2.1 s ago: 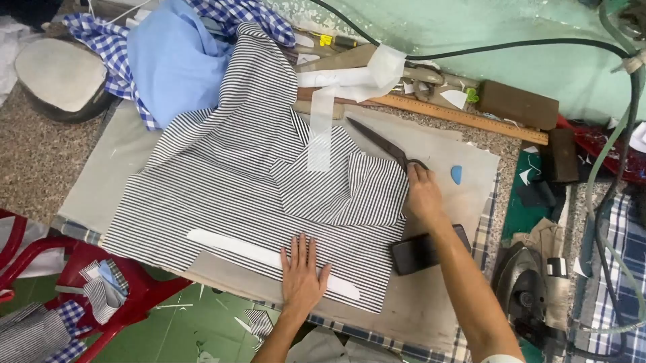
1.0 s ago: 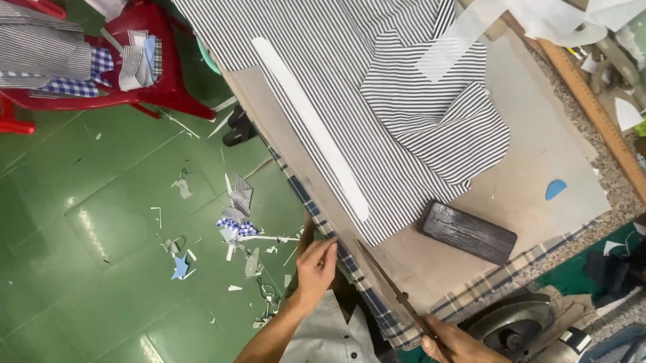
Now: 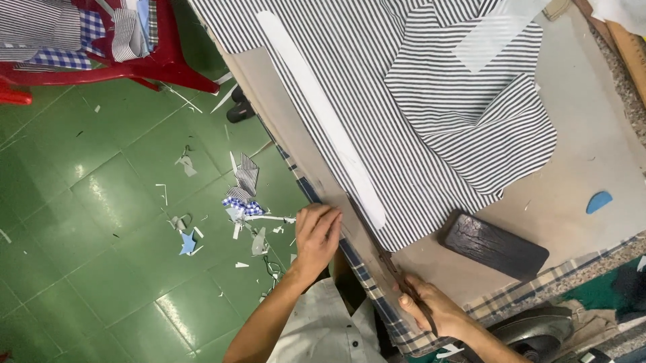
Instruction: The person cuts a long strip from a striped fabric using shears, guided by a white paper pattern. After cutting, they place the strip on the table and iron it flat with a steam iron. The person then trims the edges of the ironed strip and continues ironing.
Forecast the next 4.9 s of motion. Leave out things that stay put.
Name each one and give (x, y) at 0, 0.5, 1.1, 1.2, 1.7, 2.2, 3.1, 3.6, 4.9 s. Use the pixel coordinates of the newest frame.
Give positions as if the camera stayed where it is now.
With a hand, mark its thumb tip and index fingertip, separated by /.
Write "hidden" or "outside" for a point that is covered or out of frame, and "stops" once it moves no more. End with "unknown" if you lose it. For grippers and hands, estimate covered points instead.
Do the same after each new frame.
large dark tailor shears: (387, 259) (398, 280) (371, 236) (372, 235) (356, 203) (357, 198) (321, 134) (315, 123) (449, 321)
thin striped fabric offcut: hidden hidden hidden hidden hidden (326, 172) (325, 162) (322, 157) (298, 126)
left hand: (339, 215)/(340, 210) (349, 201)/(345, 193) (345, 203)/(342, 197) (344, 202)/(342, 197) (339, 201)/(337, 196) (338, 197)/(336, 196) (340, 203)/(340, 197) (338, 201)/(337, 196) (381, 259)/(367, 221)
right hand: (399, 295)/(390, 290) (416, 314)/(413, 300) (379, 270)/(373, 267) (382, 273)/(377, 272) (366, 238)/(356, 236) (371, 232)/(361, 231) (332, 162)/(334, 179) (326, 152)/(330, 168) (465, 360)/(452, 346)

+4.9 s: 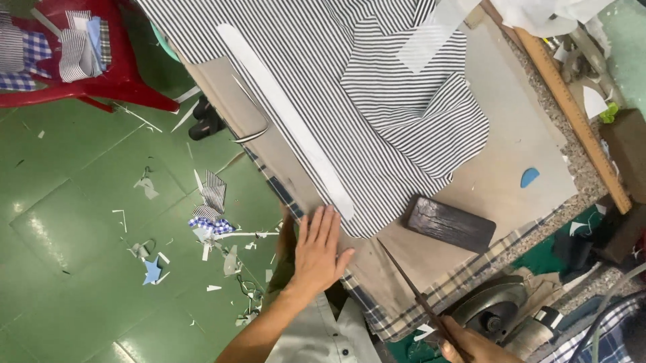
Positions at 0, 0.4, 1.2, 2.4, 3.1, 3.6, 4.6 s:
large dark tailor shears: (422, 300) (399, 269) (384, 247) (370, 219) (353, 191) (336, 167) (323, 138)
left hand: (354, 248)/(338, 213) (358, 247)/(340, 213) (357, 246)/(338, 214) (338, 215)/(318, 181) (322, 187)/(299, 153) (317, 183)/(297, 151) (281, 114)/(253, 77)
right hand: (439, 332)/(427, 325) (417, 303)/(404, 307) (399, 282)/(388, 280) (380, 252)/(378, 256) (362, 221)/(361, 229) (343, 195)/(343, 203) (329, 155)/(331, 174)

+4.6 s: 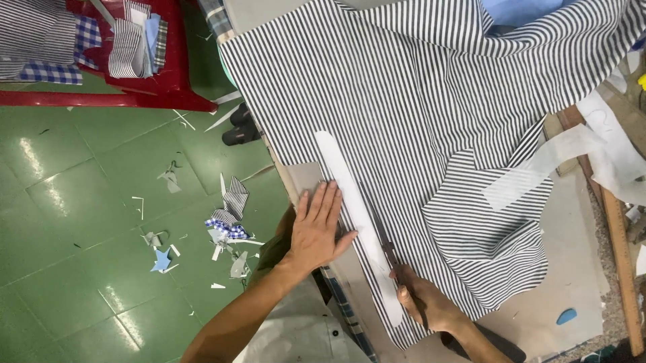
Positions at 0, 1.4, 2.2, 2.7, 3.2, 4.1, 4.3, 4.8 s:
large dark tailor shears: (389, 249) (366, 195) (367, 234) (342, 205) (336, 210) (315, 228) (267, 205) (235, 141)
left hand: (359, 230)/(341, 190) (355, 227)/(337, 188) (314, 187)/(294, 150) (312, 189)/(296, 152) (311, 188)/(294, 153) (288, 100)/(280, 99) (290, 97)/(285, 91) (281, 99)/(281, 93)
right hand: (400, 287)/(387, 280) (377, 236)/(367, 231) (383, 277)/(369, 275) (347, 248)/(345, 247) (340, 250)/(338, 242) (312, 262)/(313, 256) (248, 232)/(233, 224) (201, 141)/(186, 144)

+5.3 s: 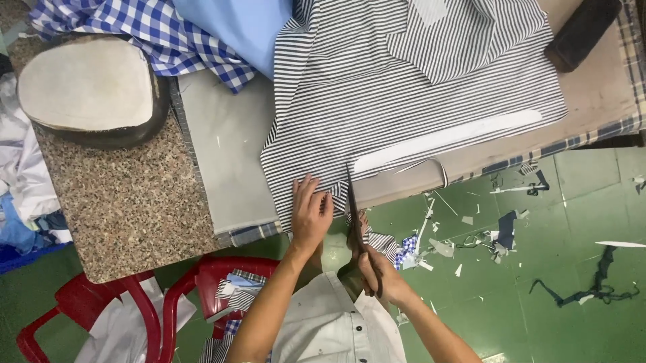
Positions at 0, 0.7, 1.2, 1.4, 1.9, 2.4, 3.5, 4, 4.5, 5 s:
large dark tailor shears: (357, 232) (416, 242) (564, 197) (571, 176) (568, 162) (573, 156) (496, 207) (481, 207) (444, 221) (435, 225)
left hand: (329, 196)/(325, 196) (332, 197)/(325, 186) (386, 180)/(357, 164) (442, 169)/(420, 145) (438, 161)/(416, 138) (440, 160)/(421, 137) (364, 182)/(331, 164) stops
right hand: (358, 253)/(356, 267) (426, 274)/(430, 290) (580, 224)/(553, 230) (592, 202)/(567, 217) (592, 189)/(566, 198) (599, 180)/(568, 191) (512, 234)/(485, 240) (494, 232)/(469, 242) (455, 247)/(443, 255) (446, 255)/(446, 269)

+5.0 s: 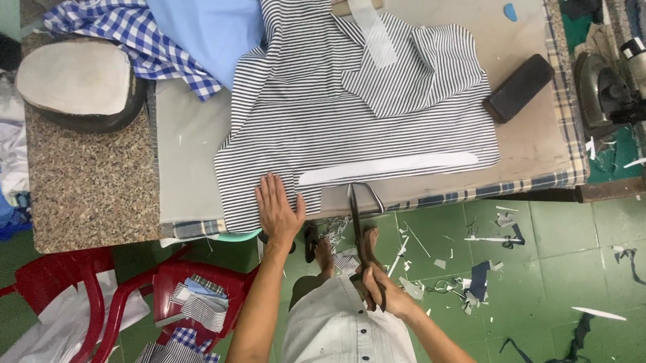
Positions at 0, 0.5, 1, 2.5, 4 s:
large dark tailor shears: (360, 242) (335, 246) (334, 244) (470, 180) (498, 156)
long white strip on striped backing: (388, 164) (388, 164) (388, 164) (415, 165) (448, 155)
left hand: (300, 195)/(275, 174) (285, 198)/(283, 180) (279, 200)/(280, 182) (412, 116)/(412, 123) (459, 126)/(460, 125)
right hand: (363, 271)/(365, 287) (341, 272)/(335, 281) (339, 271)/(334, 278) (492, 194)/(468, 213) (540, 198)/(485, 194)

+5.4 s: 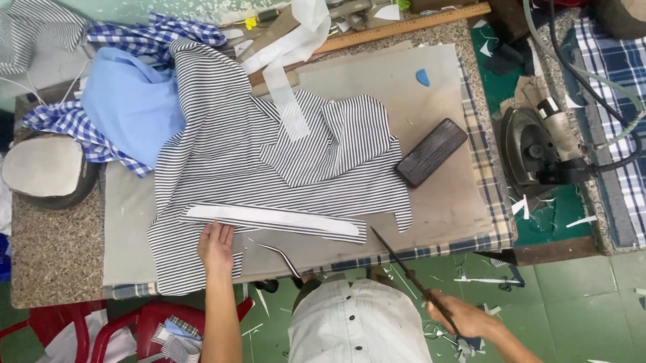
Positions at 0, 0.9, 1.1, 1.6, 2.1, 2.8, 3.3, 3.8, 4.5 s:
large dark tailor shears: (411, 275) (410, 211) (442, 224) (451, 191) (373, 147) (355, 90) stops
long white strip on striped backing: (275, 219) (262, 221) (261, 219) (264, 216) (259, 218) (260, 217) (260, 217) (263, 221) (274, 238)
dark rectangular weight block: (431, 152) (431, 152) (431, 152) (446, 118) stops
left hand: (215, 222)/(212, 222) (205, 234)/(198, 239) (248, 254)/(234, 248) (330, 232)/(313, 210) (286, 225)/(272, 206) (306, 235)/(287, 221) (306, 240)/(295, 223) (294, 233)/(288, 213) (321, 251)/(312, 232)
right hand: (425, 304)/(424, 313) (420, 244)/(429, 234) (457, 256)/(462, 243) (455, 223)/(466, 211) (372, 178)/(386, 160) (338, 180)/(322, 145) (355, 181)/(358, 159) (396, 232)/(410, 211) (347, 250)/(350, 227)

